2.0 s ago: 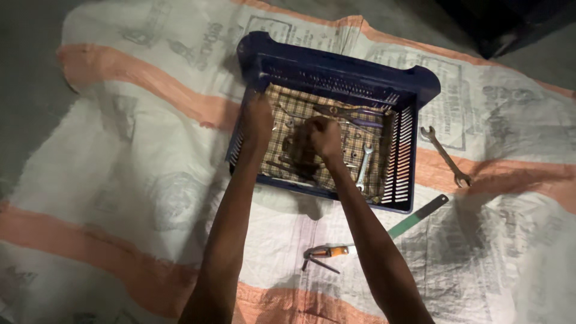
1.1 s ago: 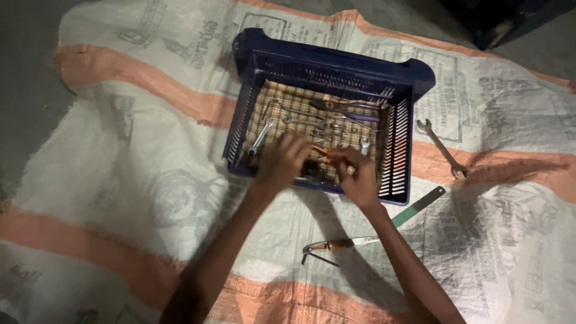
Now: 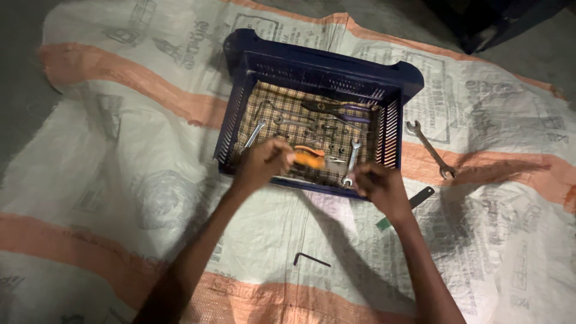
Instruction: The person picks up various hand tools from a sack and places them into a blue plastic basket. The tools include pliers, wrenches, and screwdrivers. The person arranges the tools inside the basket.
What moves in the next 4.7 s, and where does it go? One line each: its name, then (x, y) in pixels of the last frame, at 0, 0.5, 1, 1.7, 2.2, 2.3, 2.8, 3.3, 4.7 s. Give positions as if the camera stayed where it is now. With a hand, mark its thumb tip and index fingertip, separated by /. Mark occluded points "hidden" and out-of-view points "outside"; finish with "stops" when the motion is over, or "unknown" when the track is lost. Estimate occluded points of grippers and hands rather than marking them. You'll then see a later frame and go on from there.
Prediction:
orange-handled knife: (320, 163) (296, 122) (300, 134) (299, 125) stops
black hex key: (310, 257) (310, 257) (310, 257) (310, 257) (312, 254) (314, 254) (338, 175) (353, 124) hidden
left hand: (289, 155)/(288, 154) (276, 111)/(275, 110) (277, 123)/(274, 125) (326, 222)/(318, 215) (305, 257)/(300, 251) (309, 255)/(303, 250) (323, 173)/(321, 165) (334, 128)/(342, 123) (317, 139)/(323, 118)
right hand: (355, 177)/(353, 178) (330, 132)/(326, 129) (330, 143)/(330, 141) (344, 188)/(336, 184) (319, 265)/(330, 258) (321, 261)/(329, 256) (359, 180)/(354, 173) (360, 133)/(363, 136) (354, 136)/(357, 130)

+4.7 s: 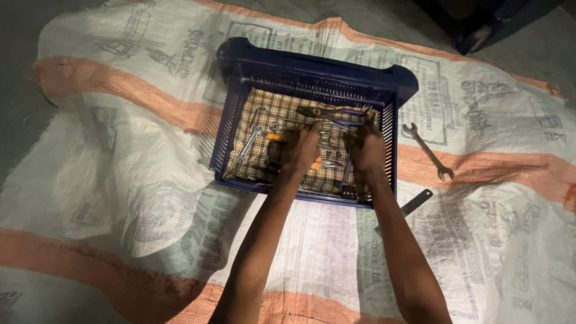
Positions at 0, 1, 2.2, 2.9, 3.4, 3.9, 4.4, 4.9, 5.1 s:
green and black flat blade: (411, 205) (411, 205) (408, 209) (407, 207) (424, 214) (357, 148) (297, 102) (295, 103) (293, 105)
left hand: (311, 145)/(317, 123) (314, 152)/(320, 120) (388, 228)/(406, 216) (376, 234)/(385, 218) (395, 230)/(409, 214) (323, 137)/(324, 125) (258, 96)/(258, 91) (257, 100)/(258, 96) (259, 106)/(263, 94)
right hand: (348, 140)/(351, 134) (342, 152)/(338, 135) (416, 162)/(410, 147) (421, 185)/(429, 190) (445, 182)/(442, 179) (392, 151)/(391, 146) (337, 113)/(337, 107) (323, 136)/(327, 104) (320, 138)/(326, 105)

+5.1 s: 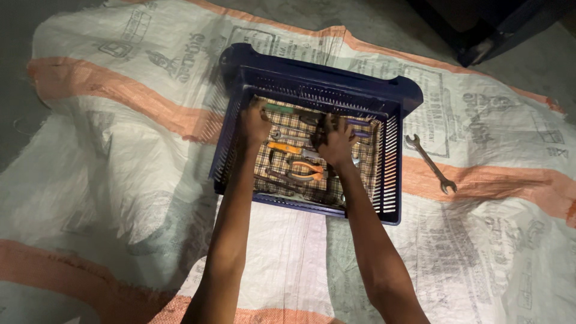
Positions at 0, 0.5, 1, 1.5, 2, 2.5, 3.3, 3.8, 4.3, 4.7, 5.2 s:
left hand: (261, 112)/(266, 99) (264, 113)/(267, 104) (264, 112)/(268, 106) (261, 103)/(265, 101) (254, 103)/(253, 95) (257, 114)/(261, 102) (307, 135)/(313, 133) (310, 135)/(318, 131) (313, 140)/(317, 134) (312, 133)/(314, 131) (316, 138)/(318, 136)
right hand: (321, 146)/(328, 113) (313, 139)/(321, 121) (323, 138)/(327, 118) (314, 136)/(327, 110) (321, 140)/(329, 114) (320, 138)/(327, 118) (341, 138)/(343, 130) (352, 142)/(360, 142) (354, 149)/(359, 141) (347, 150)/(352, 147) (343, 153)/(346, 145)

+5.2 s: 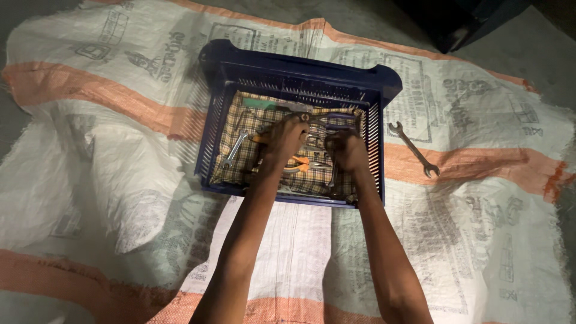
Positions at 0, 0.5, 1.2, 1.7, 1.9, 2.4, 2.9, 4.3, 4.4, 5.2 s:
orange-handled knife: (261, 139) (261, 139) (261, 139) (261, 139) (261, 139) (261, 139) (261, 139) (286, 155) stops
left hand: (303, 135)/(304, 133) (307, 136)/(310, 134) (310, 139)/(313, 133) (306, 139)/(315, 139) (307, 139)/(319, 137) (301, 145)/(303, 149) (298, 151)/(300, 151) (279, 147)/(286, 149) (276, 148)/(280, 149) (278, 152)/(284, 150)
right hand: (330, 148)/(332, 140) (343, 141)/(335, 139) (326, 145)/(333, 145) (333, 148)/(334, 140) (325, 152)/(328, 144) (326, 150)/(331, 148) (327, 150)/(329, 152) (323, 150)/(326, 150) (327, 151)/(325, 149) (318, 158)/(319, 153)

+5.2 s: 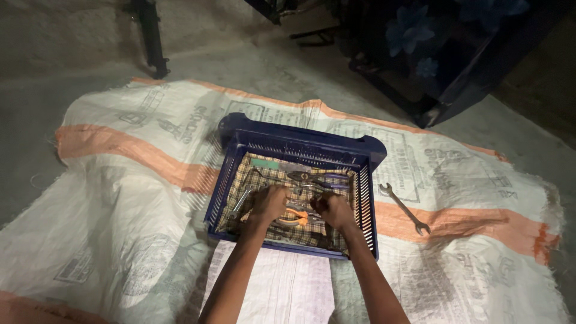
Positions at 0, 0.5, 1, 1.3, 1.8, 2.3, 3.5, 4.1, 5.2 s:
large dark open-end wrench: (404, 209) (404, 209) (404, 209) (404, 209) (402, 215) (399, 195) (298, 235) stops
left hand: (282, 199)/(288, 198) (283, 200)/(287, 198) (285, 198)/(293, 193) (329, 198)/(335, 192) (396, 219)/(401, 210) (377, 183)/(369, 169) (264, 216)/(267, 214) (221, 198)/(222, 184) (229, 197)/(227, 184)
right hand: (320, 206)/(320, 202) (314, 210)/(318, 204) (341, 202)/(339, 189) (396, 197)/(395, 191) (396, 227)/(408, 227) (404, 215)/(399, 210) (327, 235)/(320, 227) (372, 220)/(374, 215) (379, 216)/(381, 214)

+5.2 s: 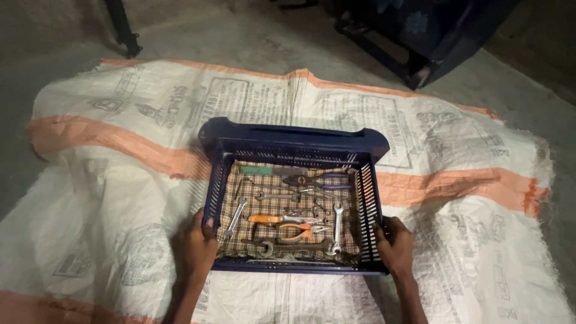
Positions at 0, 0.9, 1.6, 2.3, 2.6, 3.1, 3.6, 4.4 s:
shiny silver wrench: (337, 228) hidden hidden (352, 236) (352, 237) (353, 243) (349, 247) (349, 247)
left hand: (207, 222)/(203, 206) (312, 207)/(316, 200) (308, 210)/(315, 200) (316, 209)/(323, 204) (320, 208)/(329, 202) (322, 202)/(329, 197) (264, 217)/(265, 216) (266, 211)/(266, 215)
right hand: (376, 224)/(378, 220) (350, 209)/(344, 219) (345, 220)/(348, 213) (364, 200)/(364, 198) (356, 207)/(354, 197) (352, 220)/(346, 210) (322, 212)/(321, 206) (312, 209)/(309, 207)

